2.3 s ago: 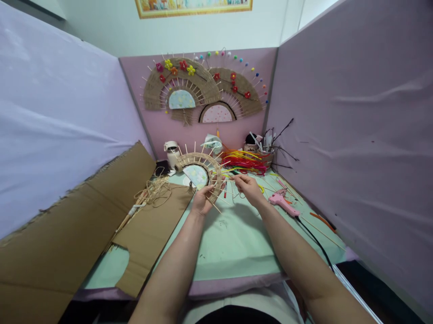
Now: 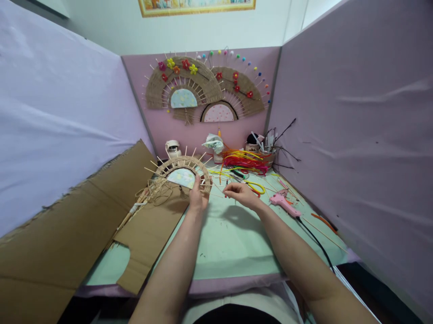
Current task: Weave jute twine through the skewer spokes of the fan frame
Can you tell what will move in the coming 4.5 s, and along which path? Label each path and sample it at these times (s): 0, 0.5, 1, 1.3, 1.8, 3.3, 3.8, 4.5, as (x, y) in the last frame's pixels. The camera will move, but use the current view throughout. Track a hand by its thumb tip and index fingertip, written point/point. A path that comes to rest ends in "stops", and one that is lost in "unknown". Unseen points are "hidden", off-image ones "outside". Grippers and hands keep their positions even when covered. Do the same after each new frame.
woven fan frame with skewer spokes: (183, 171) (183, 176) (180, 176) (181, 174) (188, 172) (198, 173) (200, 173) (216, 178)
left hand: (199, 174)/(203, 175) (196, 176)/(201, 171) (197, 176)/(206, 179) (201, 176)/(208, 179) (208, 176)/(209, 171) (218, 183)/(221, 181) (218, 185)/(221, 183) (227, 195)/(235, 191)
right hand: (225, 192)/(224, 194) (218, 197)/(217, 198) (216, 204)/(212, 206) (218, 198)/(216, 201) (227, 186)/(229, 192) (231, 183)/(231, 186) (241, 174)/(241, 175) (237, 177)/(236, 179)

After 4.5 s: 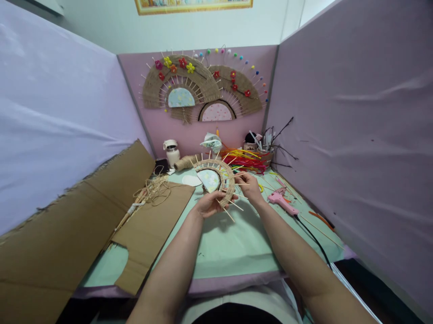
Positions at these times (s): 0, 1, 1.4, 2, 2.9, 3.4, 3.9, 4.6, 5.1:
woven fan frame with skewer spokes: (214, 177) (207, 172) (210, 173) (217, 176) (215, 180) (217, 183) (220, 186) (229, 190) (232, 201)
left hand: (225, 194)/(233, 190) (217, 190)/(222, 182) (216, 192)/(223, 184) (217, 197)/(226, 192) (207, 202)/(218, 196) (207, 204)/(220, 196) (209, 208)/(221, 206) (216, 212)/(226, 213) (227, 200)/(220, 216)
right hand: (235, 176)/(234, 178) (246, 169)/(247, 169) (241, 172)/(240, 171) (239, 174)/(240, 178) (242, 171)/(242, 173) (243, 172)/(243, 174) (255, 166)/(254, 167) (243, 170)/(241, 167) (238, 177)/(238, 176)

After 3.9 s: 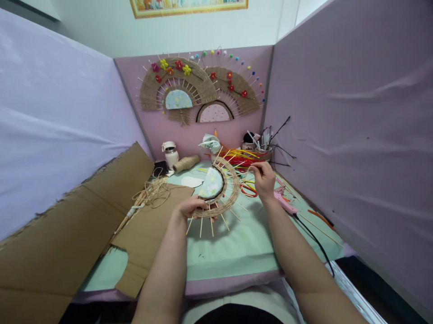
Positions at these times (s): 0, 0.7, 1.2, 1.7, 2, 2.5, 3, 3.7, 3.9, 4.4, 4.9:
woven fan frame with skewer spokes: (219, 187) (227, 191) (231, 201) (226, 207) (229, 207) (228, 214) (220, 227) (231, 228) (229, 227) (234, 229) (238, 233)
left hand: (207, 209)/(220, 207) (215, 213)/(224, 214) (226, 201)/(220, 216) (226, 195)/(224, 195) (228, 193)/(219, 182) (222, 189)/(223, 187) (223, 197)/(224, 198) (227, 195)/(229, 199) (226, 191)/(230, 195) (230, 196)/(233, 188) (228, 192)/(234, 194)
right hand: (253, 166)/(252, 167) (241, 170)/(239, 167) (236, 178)/(236, 177) unknown

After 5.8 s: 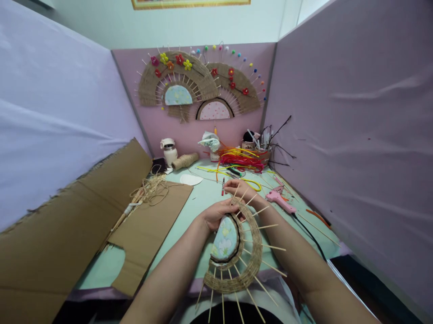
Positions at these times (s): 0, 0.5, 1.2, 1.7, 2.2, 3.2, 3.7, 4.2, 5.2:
woven fan frame with skewer spokes: (235, 244) (227, 226) (230, 230) (224, 223) (223, 226) (226, 228) (228, 229) (230, 226) (227, 220)
left hand: (240, 206)/(243, 205) (229, 191)/(229, 194) (223, 186)/(223, 187) (221, 187)/(222, 180) (220, 185)/(220, 186) unknown
right hand: (224, 189)/(225, 188) (228, 188)/(229, 191) (233, 186)/(233, 188) (233, 187)/(233, 189) unknown

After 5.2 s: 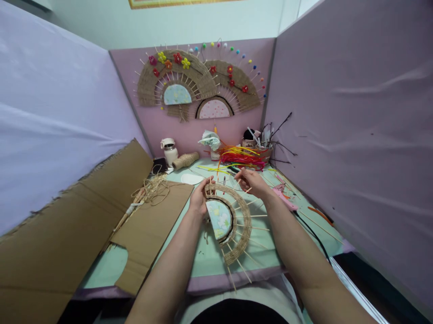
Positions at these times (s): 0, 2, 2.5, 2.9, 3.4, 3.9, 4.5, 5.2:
woven fan frame with skewer spokes: (229, 219) (219, 215) stops
spool of jute twine: (186, 160) (186, 160) (188, 156) (200, 157) (192, 168) (206, 161) (225, 151) (226, 191)
right hand: (241, 168)/(236, 178) (227, 185)/(227, 189) (225, 188)/(224, 191) (221, 185)/(225, 167) (237, 169)/(234, 178) (263, 161)/(261, 168) (235, 173)/(226, 173) (227, 186)/(220, 183)

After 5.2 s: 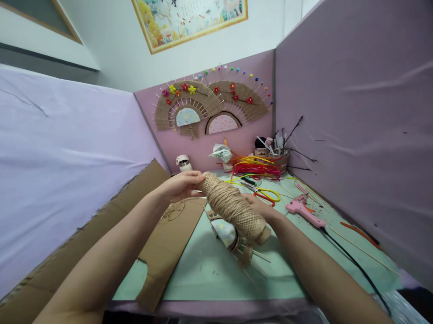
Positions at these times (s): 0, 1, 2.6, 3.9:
spool of jute twine: (233, 207) (192, 179) (199, 154) (185, 192)
left hand: (204, 177)/(202, 179) (168, 163)/(166, 165) (173, 159)/(175, 160) (171, 180)/(165, 184)
right hand: (234, 202)/(229, 198) (289, 171)/(286, 176) (249, 188)/(249, 188) (219, 177)/(222, 181)

